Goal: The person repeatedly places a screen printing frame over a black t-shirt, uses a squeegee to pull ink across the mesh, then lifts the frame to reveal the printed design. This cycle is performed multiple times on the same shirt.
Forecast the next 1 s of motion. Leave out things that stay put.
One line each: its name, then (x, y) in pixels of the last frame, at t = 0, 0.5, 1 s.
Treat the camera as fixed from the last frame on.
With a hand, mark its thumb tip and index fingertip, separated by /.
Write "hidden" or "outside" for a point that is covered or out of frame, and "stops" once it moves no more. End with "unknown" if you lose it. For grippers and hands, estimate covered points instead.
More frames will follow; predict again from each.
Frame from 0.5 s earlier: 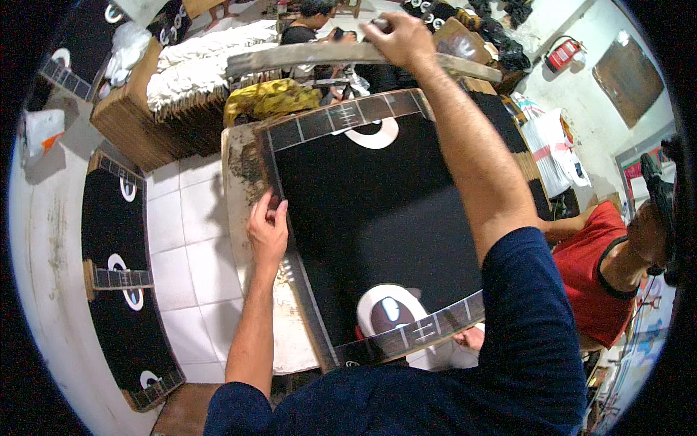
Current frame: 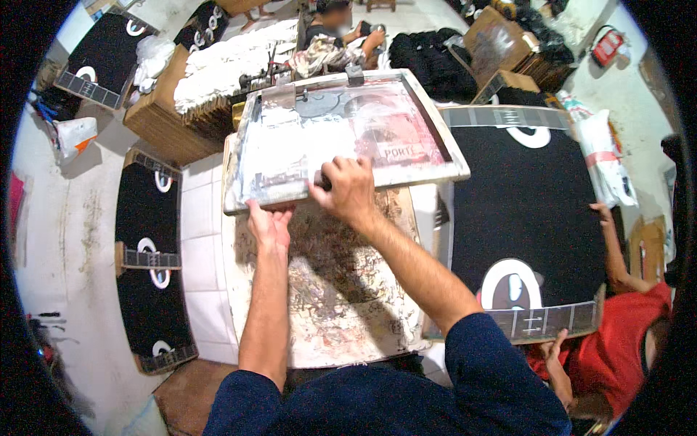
wooden screen printing frame: (343, 136) (335, 161) (334, 158)
small wooden squeegee: (325, 180) (315, 220) (315, 220)
left hand: (243, 196)/(262, 190) (253, 227)/(267, 228) (256, 224)/(273, 230)
right hand: (311, 186)/(326, 176) (394, 275)/(392, 285) (460, 208)/(456, 209)

